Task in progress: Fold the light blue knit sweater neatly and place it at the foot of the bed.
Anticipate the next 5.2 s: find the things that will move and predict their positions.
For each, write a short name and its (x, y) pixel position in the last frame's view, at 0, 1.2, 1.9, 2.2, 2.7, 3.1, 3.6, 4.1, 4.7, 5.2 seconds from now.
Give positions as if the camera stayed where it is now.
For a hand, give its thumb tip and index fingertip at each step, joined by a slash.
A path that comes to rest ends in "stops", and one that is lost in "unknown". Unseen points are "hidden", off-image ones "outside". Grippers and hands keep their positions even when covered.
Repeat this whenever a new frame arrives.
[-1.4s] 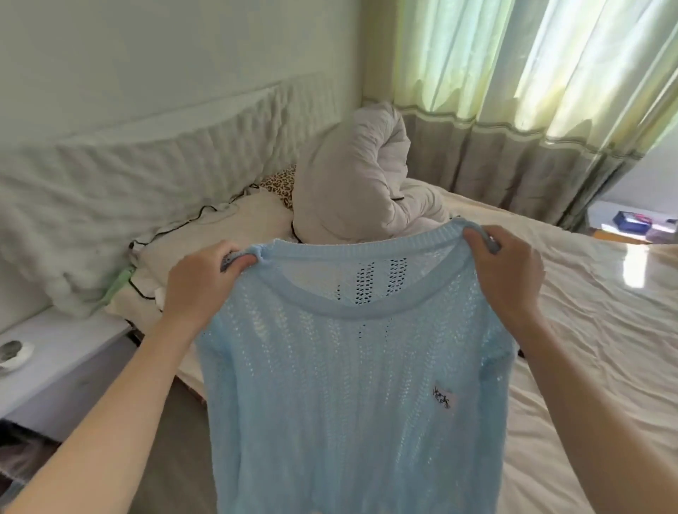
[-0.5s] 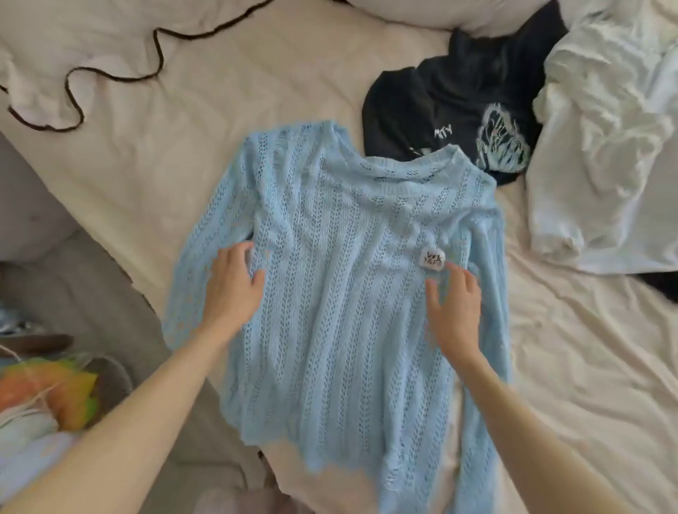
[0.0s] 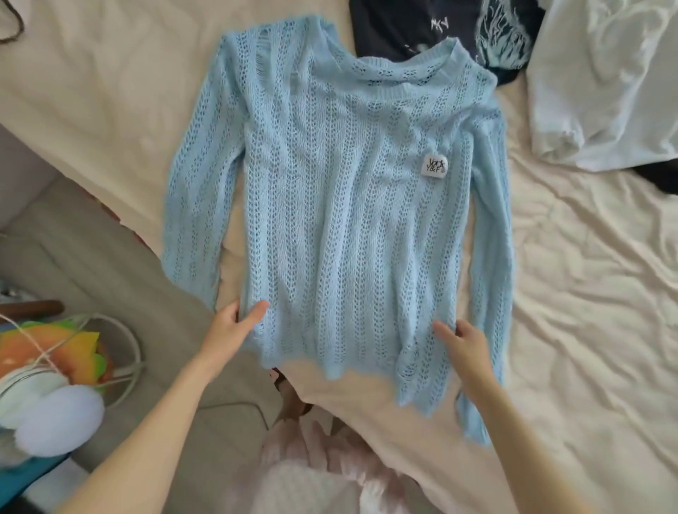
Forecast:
light blue knit sweater: (352, 217) (354, 211) (340, 195) (329, 191) (337, 201) (347, 206) (349, 207) (324, 202) (352, 215) (358, 217)
left hand: (266, 301)/(265, 302) (232, 201)/(219, 223) (68, 131)/(64, 143) outside outside (233, 165)/(227, 176) (96, 148)/(49, 146) (35, 106)/(27, 102) (349, 299)/(352, 283) (343, 264)/(349, 262)
right hand: (434, 321)/(439, 337) (322, 249)/(334, 217) (216, 195)/(227, 153) (218, 181)/(231, 144) (226, 189)/(229, 164) (245, 209)/(245, 181) (223, 217)/(227, 181) (220, 205)/(228, 185) (404, 261)/(406, 265) (441, 279)/(432, 290)

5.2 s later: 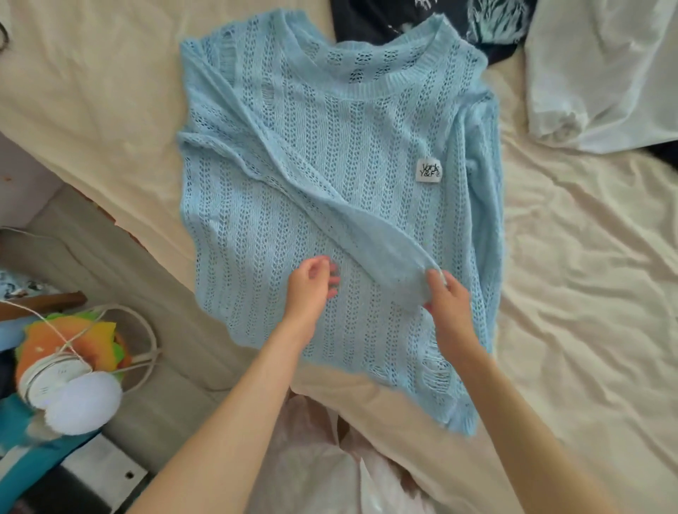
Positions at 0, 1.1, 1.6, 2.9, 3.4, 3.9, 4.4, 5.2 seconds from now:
light blue knit sweater: (339, 212) (344, 213) (316, 191) (318, 185) (332, 207) (336, 212) (356, 216) (386, 231)
left hand: (324, 261)/(331, 258) (232, 196)/(224, 186) (201, 145)/(200, 151) (207, 301)/(204, 308) (198, 349)/(181, 322) (364, 348)/(355, 309) (467, 412)/(458, 361) (602, 332)/(589, 304)
right hand: (424, 274)/(414, 285) (367, 189)/(374, 174) (225, 58)/(237, 70) (297, 251)/(304, 215) (385, 321)/(387, 289) (474, 350)/(475, 353) (499, 353)/(495, 362) (606, 364)/(579, 370)

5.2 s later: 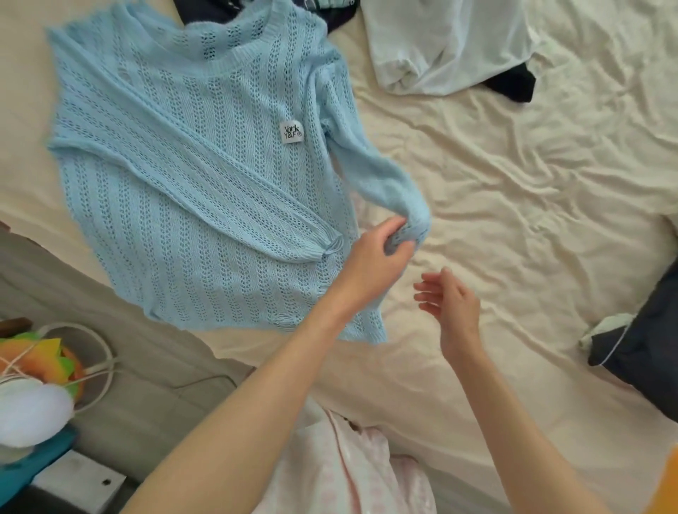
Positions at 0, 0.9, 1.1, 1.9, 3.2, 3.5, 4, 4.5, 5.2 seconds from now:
light blue knit sweater: (207, 180) (212, 180) (212, 176) (243, 183) (215, 167) (208, 163) (209, 168) (199, 165) (206, 170)
left hand: (409, 236)/(405, 217) (307, 182)/(301, 154) (289, 158)/(292, 159) (297, 67)/(283, 70) (260, 143)/(261, 142) (262, 158)/(246, 165) (210, 164)/(218, 170) (188, 208)/(185, 217) (132, 272)/(126, 258)
right hand: (444, 269)/(421, 278) (342, 160)/(340, 168) (330, 147)/(326, 156) (328, 146)/(323, 144) (301, 180)/(304, 188) (288, 193)/(290, 198) (262, 221)/(263, 226) (220, 243)/(219, 245) (306, 249)/(311, 263)

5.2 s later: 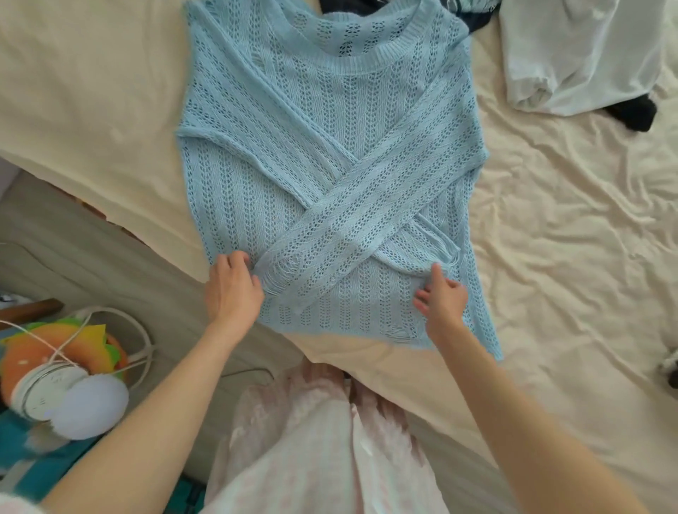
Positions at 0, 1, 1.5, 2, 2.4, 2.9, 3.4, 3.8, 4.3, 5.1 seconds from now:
light blue knit sweater: (339, 175) (340, 177) (338, 177) (342, 192) (354, 217) (393, 329) (385, 234) (355, 140) (352, 143) (367, 213)
left hand: (251, 275)/(243, 260) (235, 267)/(205, 237) (245, 323)/(235, 320) (239, 357)/(238, 341) (214, 386)/(210, 374) (204, 483)/(195, 458) (160, 189)/(150, 191) (211, 63)/(205, 55) (235, 221)/(243, 232) (221, 276)/(223, 267)
right hand: (433, 264)/(433, 278) (402, 287)/(424, 260) (440, 330)/(463, 311) (476, 337)/(465, 339) (506, 364)/(498, 351) (595, 453)/(598, 431) (633, 198)/(644, 204) (525, 71)/(519, 70) (473, 211)/(446, 222) (484, 273)/(499, 261)

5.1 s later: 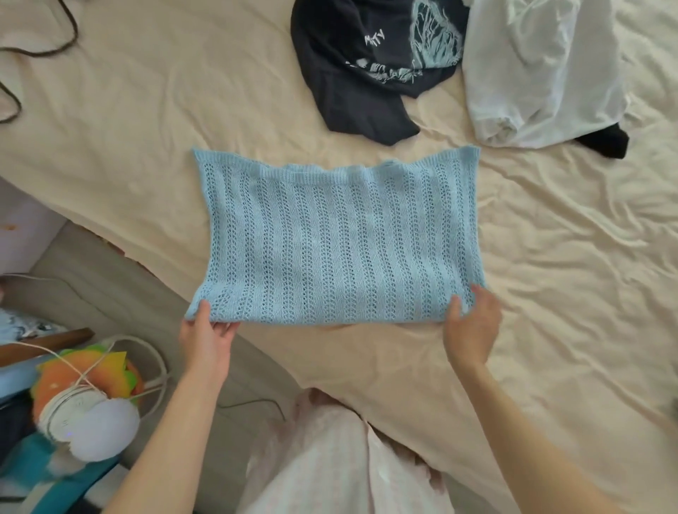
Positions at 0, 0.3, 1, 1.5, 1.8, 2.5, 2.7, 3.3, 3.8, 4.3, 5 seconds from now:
light blue knit sweater: (339, 244) (344, 243) (432, 245) (432, 245) (434, 246) (445, 279) (437, 266) (420, 266) (427, 268) (431, 267) (464, 355)
left hand: (208, 302)/(211, 294) (205, 302)/(206, 291) (394, 317)/(404, 280) (375, 337)/(393, 302) (366, 321)/(389, 287) (367, 253)/(362, 243) (393, 253)/(383, 220) (406, 274)/(401, 244) (367, 261)/(336, 247) (374, 259)/(356, 241) (388, 322)/(379, 291)
right hand: (456, 298)/(472, 286) (340, 310)/(341, 279) (468, 286)/(462, 285) (489, 300)/(489, 295) (469, 295)/(467, 287) (519, 253)/(503, 274) (464, 237)/(472, 217) (424, 262)/(427, 235) (482, 258)/(487, 254) (475, 262)/(472, 256) (514, 345)/(518, 335)

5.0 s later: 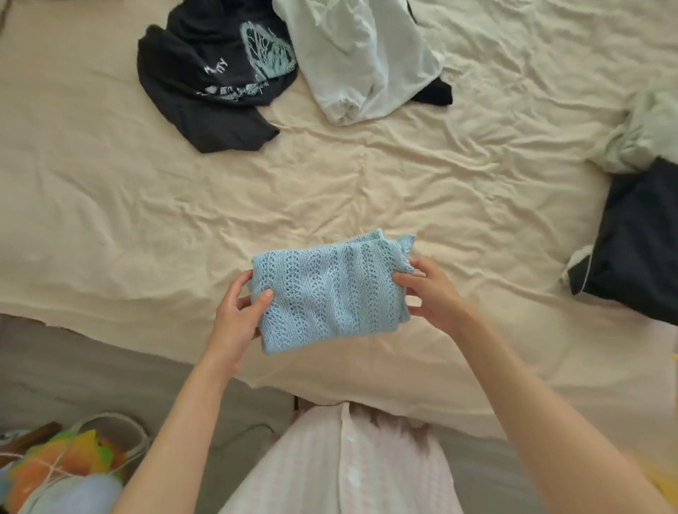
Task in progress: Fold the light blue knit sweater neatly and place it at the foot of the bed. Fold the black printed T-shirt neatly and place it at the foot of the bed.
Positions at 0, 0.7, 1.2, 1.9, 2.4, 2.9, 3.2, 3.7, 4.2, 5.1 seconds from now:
light blue knit sweater: (332, 294) (606, 512) outside outside outside outside outside outside stops
folded plain black garment: (638, 244) (638, 244) (638, 244) (638, 244) (638, 244) (638, 244) (638, 244) (638, 244) (657, 255) outside
left hand: (271, 290)/(258, 268) (559, 443)/(586, 425) outside outside outside outside outside/(661, 153) (659, 247)/(632, 245) (629, 294)/(615, 302) outside/(662, 357)
right hand: (391, 277)/(392, 267) outside outside outside outside outside outside outside (664, 253)/(630, 229) outside

